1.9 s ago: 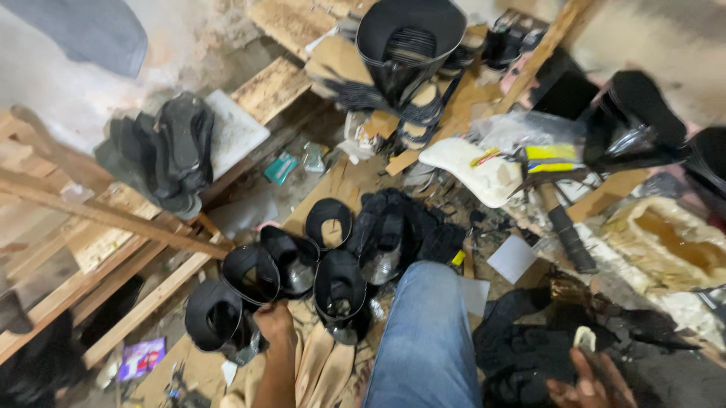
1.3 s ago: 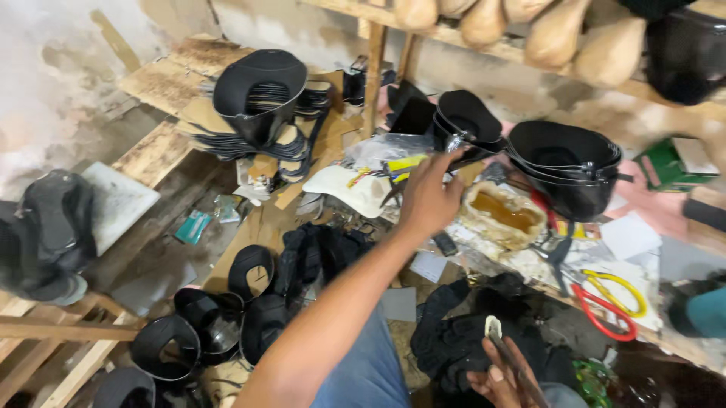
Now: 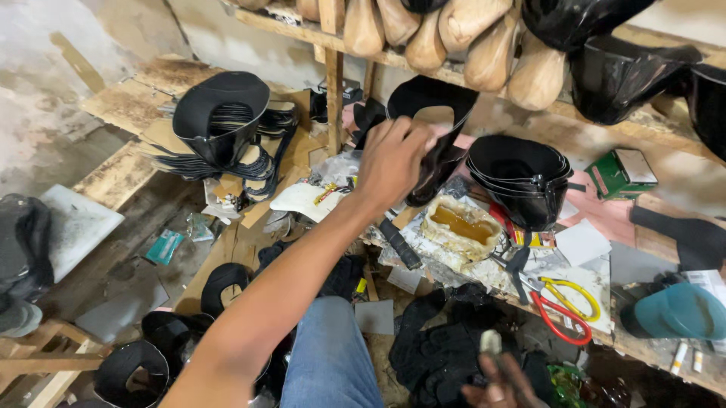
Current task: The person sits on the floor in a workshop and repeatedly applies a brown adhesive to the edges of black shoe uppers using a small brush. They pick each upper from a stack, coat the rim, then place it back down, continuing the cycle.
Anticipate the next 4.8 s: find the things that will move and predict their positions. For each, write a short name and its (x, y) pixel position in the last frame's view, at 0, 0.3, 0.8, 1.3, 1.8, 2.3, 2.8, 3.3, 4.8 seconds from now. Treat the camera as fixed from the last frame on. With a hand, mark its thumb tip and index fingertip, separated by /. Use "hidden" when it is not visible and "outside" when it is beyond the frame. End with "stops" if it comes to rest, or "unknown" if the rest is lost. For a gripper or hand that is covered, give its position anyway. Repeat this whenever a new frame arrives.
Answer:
small glue brush: (503, 368) (560, 336) (490, 323) (513, 222) (523, 223) (487, 299) (476, 314) (480, 302) (524, 205)
black shoe upper: (431, 119) (386, 274) (395, 323) (324, 333) (347, 328) (393, 299) (398, 325) (398, 317) (346, 323)
left hand: (422, 143)/(434, 134) (425, 378)/(427, 367) (404, 348)/(391, 331) (338, 355)/(320, 342) (346, 328)/(340, 304) (397, 327)/(395, 271) (386, 318)/(387, 275) (390, 330)/(385, 276) (358, 313)/(343, 271)
right hand: (498, 354)/(503, 334) (518, 346)/(551, 302) (447, 343)/(483, 279) (490, 231)/(501, 229) (503, 233)/(514, 240) (470, 304)/(470, 284) (460, 328)/(452, 304) (462, 313)/(466, 301) (497, 226)/(513, 239)

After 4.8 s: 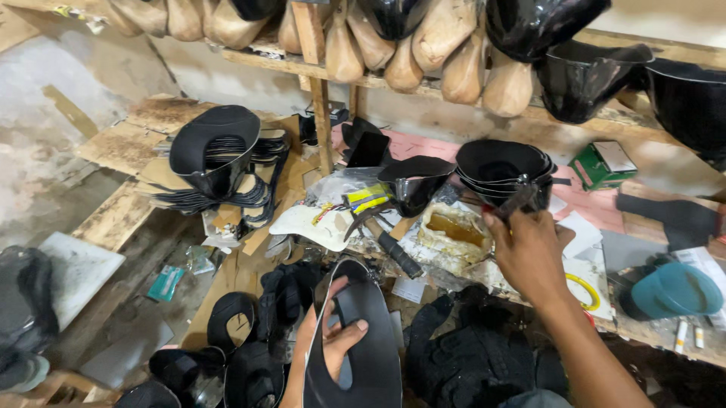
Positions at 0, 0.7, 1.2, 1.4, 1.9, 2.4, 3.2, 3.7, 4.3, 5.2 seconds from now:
small glue brush: (510, 205) (475, 316) (506, 315) (486, 306) (473, 329) (486, 283) (485, 272) (480, 299) (493, 320) (481, 308)
black shoe upper: (352, 340) (394, 341) (375, 338) (403, 342) (359, 337) (383, 342) (380, 325) (366, 329) (349, 339) (339, 347)
left hand: (362, 328)/(343, 287) (394, 320)/(394, 294) (395, 323)/(383, 281) (395, 331)/(395, 293) (364, 296)/(344, 266) (389, 320)/(382, 320) (391, 314)/(399, 303) (384, 298)/(383, 294) (382, 315)/(374, 309) (396, 332)/(400, 350)
right hand: (488, 228)/(505, 239) (460, 321)/(449, 293) (465, 313)/(466, 294) (461, 311)/(466, 296) (457, 342)/(446, 335) (463, 284)/(473, 260) (470, 281)/(460, 284) (464, 313)/(453, 303) (468, 328)/(456, 314) (462, 318)/(454, 309)

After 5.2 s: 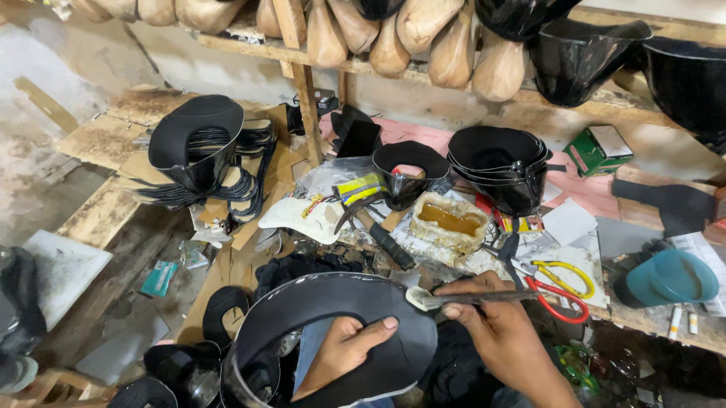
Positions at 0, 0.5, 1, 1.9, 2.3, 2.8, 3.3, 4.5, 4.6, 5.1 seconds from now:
small glue brush: (474, 298) (488, 297) (486, 225) (492, 280) (464, 207) (496, 259) (468, 350) (450, 309) (476, 295) (383, 297)
black shoe upper: (331, 340) (325, 338) (356, 339) (329, 327) (356, 335) (366, 307) (353, 306) (346, 285) (362, 264) (133, 354)
left hand: (389, 324)/(393, 342) (373, 316)/(381, 336) (375, 314)/(360, 334) (360, 304)/(355, 328) (381, 331)/(372, 317) (393, 312)/(395, 294) (379, 296)/(373, 289) (355, 288)/(335, 271) (338, 299)/(329, 280) (213, 351)/(225, 347)
right hand: (455, 309)/(447, 300) (469, 306)/(459, 303) (477, 235)/(482, 227) (463, 290)/(459, 300) (452, 214)/(458, 196) (477, 265)/(465, 267) (449, 365)/(440, 354) (405, 346)/(456, 275) (414, 325)/(477, 264) (359, 341)/(383, 266)

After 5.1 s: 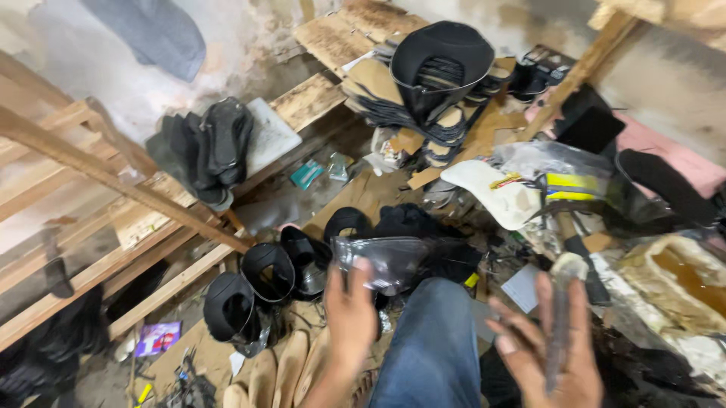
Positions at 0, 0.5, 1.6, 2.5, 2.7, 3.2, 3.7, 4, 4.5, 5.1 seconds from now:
small glue brush: (559, 317) (598, 366) (586, 373) (563, 392) (553, 387) (555, 402) outside outside outside outside
black shoe upper: (397, 261) (225, 307) (244, 206) (217, 131) (272, 138) stops
black shoe upper: (660, 190) (660, 190) (660, 190) (660, 190) (660, 190) (661, 191) (648, 228) (602, 319) (458, 307) (456, 305)
left hand: (361, 266)/(365, 267) (231, 330)/(207, 336) (231, 236)/(218, 233) (206, 170)/(176, 175) (276, 183)/(261, 174) (643, 217)/(654, 180) (559, 304)/(557, 292) (491, 318)/(496, 297) (451, 319)/(458, 297) (444, 295)/(444, 276)
right hand: (507, 342)/(577, 286) (567, 375)/(611, 340) (563, 380)/(594, 353) (540, 386)/(575, 364) (536, 385)/(565, 359) (543, 393)/(538, 353) outside (706, 381)/outside outside outside

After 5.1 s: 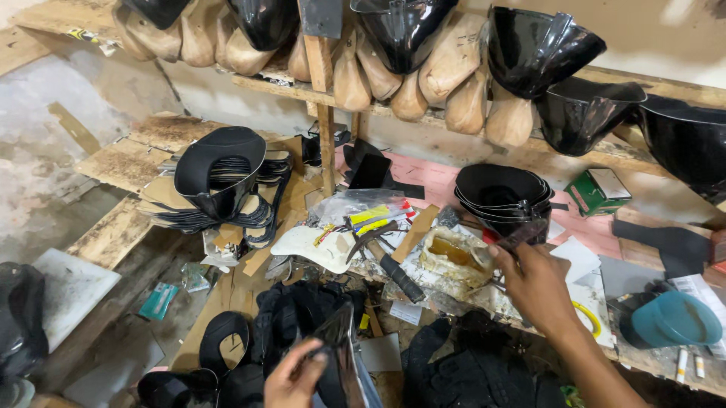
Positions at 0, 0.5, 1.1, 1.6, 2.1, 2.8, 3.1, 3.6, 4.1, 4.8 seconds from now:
small glue brush: (516, 239) (483, 328) (468, 330) (461, 346) (467, 366) (484, 258) (494, 241) (486, 325) (457, 362) (489, 344)
black shoe upper: (340, 360) (388, 335) (398, 352) (379, 356) (382, 360) (341, 355) (348, 356) (367, 352) (361, 348) (383, 366)
left hand: (325, 358)/(319, 339) (398, 363)/(390, 307) (380, 354)/(378, 308) (383, 340)/(372, 300) (389, 347)/(378, 304) (377, 344)/(353, 302) (367, 350)/(349, 308) (394, 350)/(381, 304) (374, 310)/(348, 291) (401, 349)/(396, 349)
right hand: (494, 255)/(506, 263) (466, 334)/(461, 313) (457, 347)/(458, 325) (450, 362)/(451, 348) (454, 370)/(448, 346) (478, 268)/(483, 265) (477, 254)/(490, 255) (464, 332)/(460, 313) (436, 377)/(447, 333) (466, 346)/(458, 329)

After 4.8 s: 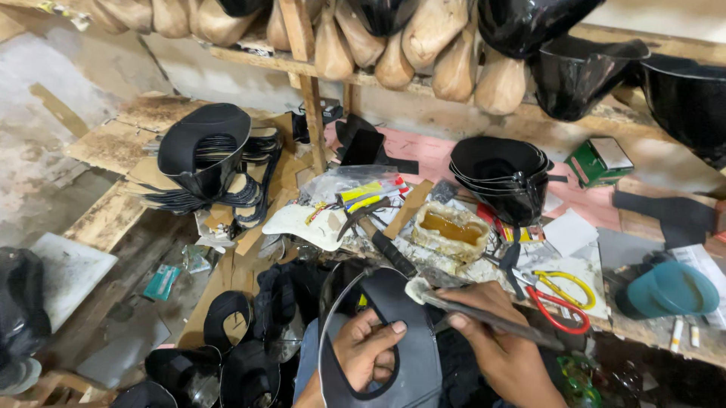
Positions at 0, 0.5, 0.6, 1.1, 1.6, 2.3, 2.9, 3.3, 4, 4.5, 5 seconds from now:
small glue brush: (482, 316) (459, 327) (467, 317) (472, 301) (475, 303) (495, 285) (497, 233) (494, 299) (478, 306) (469, 336) (450, 377)
black shoe upper: (380, 340) (354, 333) (365, 335) (347, 339) (345, 339) (314, 336) (334, 334) (347, 336) (365, 329) (359, 323) (355, 319)
left hand: (396, 323)/(391, 323) (353, 291)/(356, 292) (389, 314)/(387, 320) (391, 338)/(379, 354) (390, 334)/(379, 355) (348, 302)/(355, 326) (366, 330)/(350, 335) (390, 334)/(370, 347) (391, 327)/(378, 335) (372, 303)/(364, 318) (361, 293)/(348, 316)
right hand: (459, 319)/(451, 302) (436, 333)/(442, 300) (436, 330)/(444, 298) (450, 313)/(443, 314) (458, 316)/(449, 316) (469, 287)/(463, 297) (473, 248)/(493, 263) (472, 306)/(459, 303) (462, 309)/(451, 303) (447, 352)/(438, 342) (431, 393)/(427, 378)

